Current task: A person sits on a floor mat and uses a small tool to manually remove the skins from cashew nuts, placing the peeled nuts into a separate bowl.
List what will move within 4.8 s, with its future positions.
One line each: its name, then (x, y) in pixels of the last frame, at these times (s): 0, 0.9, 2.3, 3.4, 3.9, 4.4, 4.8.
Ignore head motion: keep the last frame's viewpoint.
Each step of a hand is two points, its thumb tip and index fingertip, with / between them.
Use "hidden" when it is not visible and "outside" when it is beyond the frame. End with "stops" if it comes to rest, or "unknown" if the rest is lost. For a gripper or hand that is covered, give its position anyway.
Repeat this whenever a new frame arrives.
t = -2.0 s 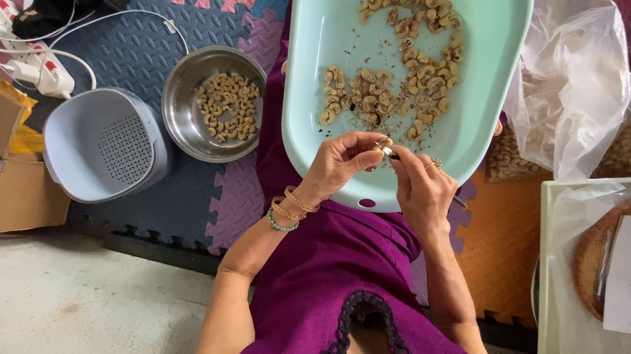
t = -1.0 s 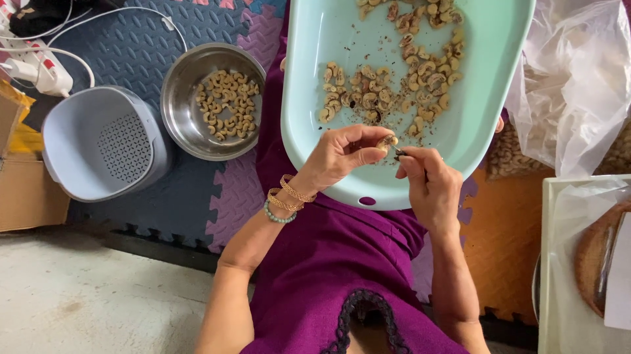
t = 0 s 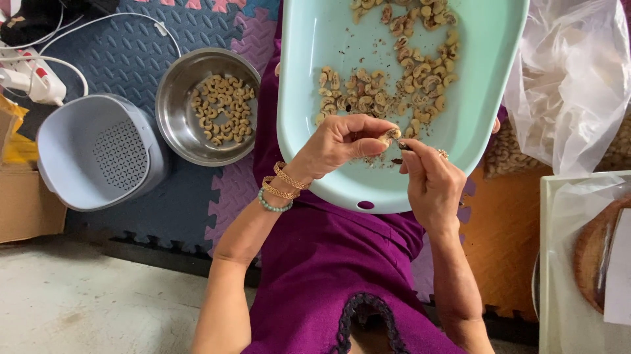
small black-handled peeling knife: (403, 146) (406, 150) (405, 156) (407, 146) (399, 158) (397, 154) (404, 149)
left hand: (380, 149)/(391, 126) (387, 155)/(392, 127) (386, 155)/(390, 127) (382, 161)/(382, 140) (383, 156)/(382, 135) (381, 154)/(378, 139) (376, 157)/(373, 143)
right hand: (413, 150)/(401, 141) (407, 152)/(401, 142) (410, 160)/(404, 147) (415, 151)/(408, 140) (405, 162)/(400, 151) (402, 159)/(398, 147) (411, 155)/(405, 143)

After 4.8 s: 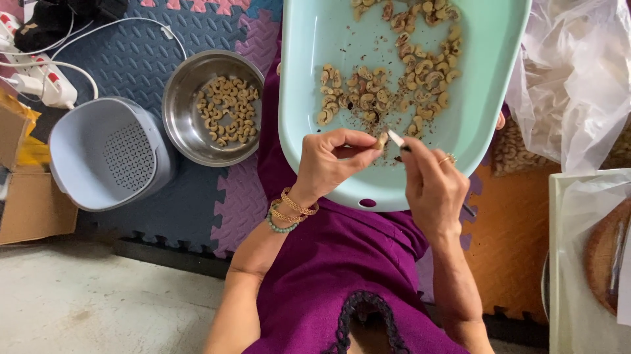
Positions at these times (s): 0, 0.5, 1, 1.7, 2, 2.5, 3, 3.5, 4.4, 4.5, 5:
small black-handled peeling knife: (404, 147) (394, 152) (417, 145) (397, 161) (396, 160) (390, 153) (381, 144) (387, 140) (386, 153) (386, 152) (400, 128)
cashew nut: (382, 140) (381, 135) (391, 149) (386, 143) (384, 142) (379, 138) (368, 132) (372, 140) stops
left hand: (375, 156)/(373, 141) (375, 152)/(371, 138) (383, 157)/(385, 140) (380, 156)/(381, 135) (380, 156)/(380, 136) (377, 152)/(374, 133) (369, 143)/(364, 127) (371, 150)/(370, 133) stops
right hand: (412, 153)/(405, 141) (399, 157)/(397, 144) (396, 148)/(397, 138) (400, 164)/(395, 155) (400, 162)/(394, 154) (392, 156)/(388, 147) (386, 148)/(383, 137) (389, 144)/(382, 133) (389, 156)/(386, 143) (389, 155)/(385, 141) (402, 133)/(395, 122)

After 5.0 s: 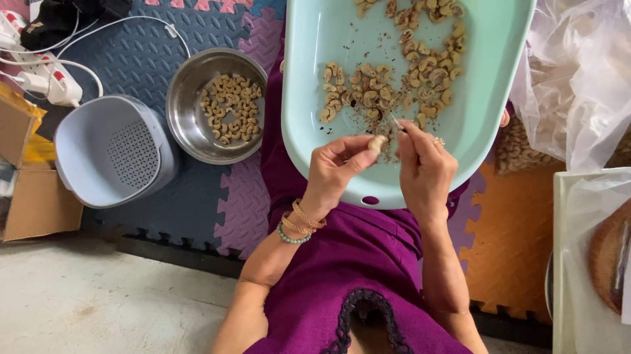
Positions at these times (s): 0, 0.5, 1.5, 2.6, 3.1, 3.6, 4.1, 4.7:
small black-handled peeling knife: (403, 129) (393, 141) (391, 152) (390, 153) (391, 151) (390, 149) stops
left hand: (377, 153)/(376, 137) (371, 148)/(373, 133) (379, 148)/(375, 136) (364, 139)/(369, 132) (369, 142)/(372, 134) (370, 142)/(372, 135) (367, 142)/(367, 136) (372, 146)/(371, 138)
right hand: (405, 133)/(398, 123) (388, 146)/(386, 132) (395, 157)/(390, 142) (392, 158)/(386, 145) (395, 155)/(390, 141) (395, 150)/(394, 136) (398, 153)/(395, 138) (401, 151)/(396, 138)

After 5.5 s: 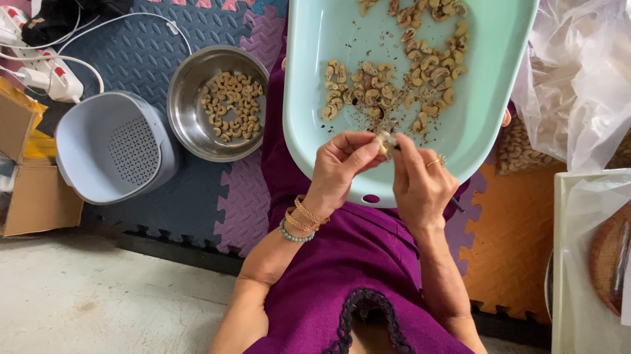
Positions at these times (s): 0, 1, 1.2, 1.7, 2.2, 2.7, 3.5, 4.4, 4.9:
small black-handled peeling knife: (396, 146) (409, 138) (401, 143) (384, 156) (385, 155) (395, 149) (395, 145) (403, 146) (402, 150)
left hand: (375, 147)/(374, 137) (375, 149)/(374, 138) (378, 151)/(375, 136) (371, 149)/(365, 138) (372, 150)/(367, 141) (373, 152)/(367, 141) (374, 156)/(369, 145) (372, 155)/(369, 144) (373, 165)/(374, 145)
right hand: (401, 150)/(398, 136) (410, 141)/(405, 132) (404, 149)/(397, 132) (391, 160)/(385, 145) (389, 158)/(386, 145) (399, 153)/(393, 141) (396, 148)/(388, 137) (401, 149)/(392, 138) (394, 157)/(391, 144)

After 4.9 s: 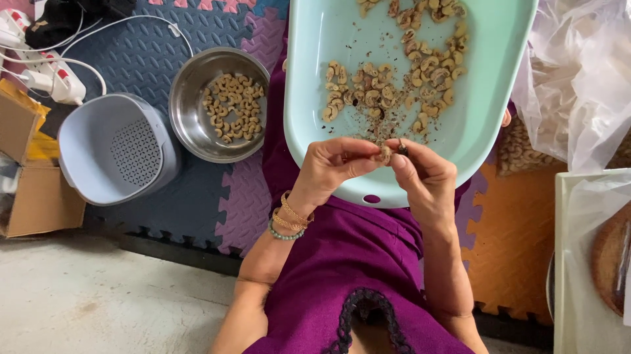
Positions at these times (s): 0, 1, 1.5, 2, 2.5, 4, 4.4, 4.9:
small black-handled peeling knife: (402, 150) (392, 162) (396, 157) (394, 163) (398, 146) (403, 157) (406, 162) (398, 166)
cashew nut: (385, 153) (377, 143) (381, 152) (377, 145) (386, 161) (388, 158) (384, 164) (382, 151)
left hand: (374, 166)/(374, 145) (370, 159)/(369, 133) (371, 159)/(376, 138) (369, 156)/(370, 134) (379, 168)/(382, 151) (381, 171)/(381, 159) (381, 175)/(381, 157) (381, 165)/(377, 149)
right hand: (395, 157)/(391, 144) (394, 165)/(390, 151) (397, 158)/(389, 147) (397, 165)/(392, 151) (404, 150)/(395, 138) (406, 161)/(399, 149) (389, 168)/(390, 157) (401, 170)/(395, 154)

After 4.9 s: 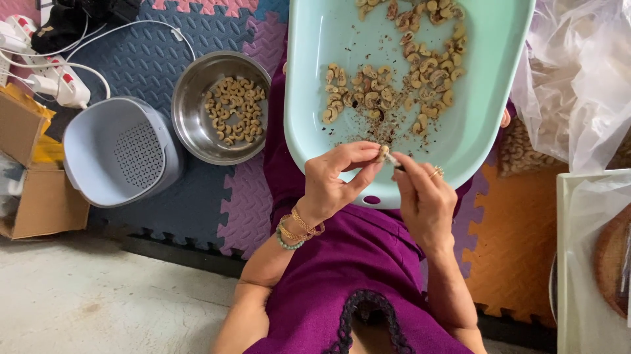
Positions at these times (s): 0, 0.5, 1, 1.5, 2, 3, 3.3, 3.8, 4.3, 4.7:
left hand: (382, 166)/(377, 150) (377, 161)/(376, 148) (380, 165)/(382, 155) (378, 162)/(379, 150) (383, 173)/(384, 160) (374, 168)/(371, 151) (374, 166)/(369, 156) (377, 166)/(370, 157) (378, 167)/(372, 159) (371, 163)/(363, 152)
right hand: (402, 171)/(396, 155) (398, 171)/(393, 157) (402, 160)/(395, 148) (401, 168)/(393, 156) (393, 168)/(393, 154) (404, 166)/(396, 152) (392, 175)/(383, 164) (392, 175)/(382, 166) (393, 170)/(382, 162) (392, 166)/(385, 156)

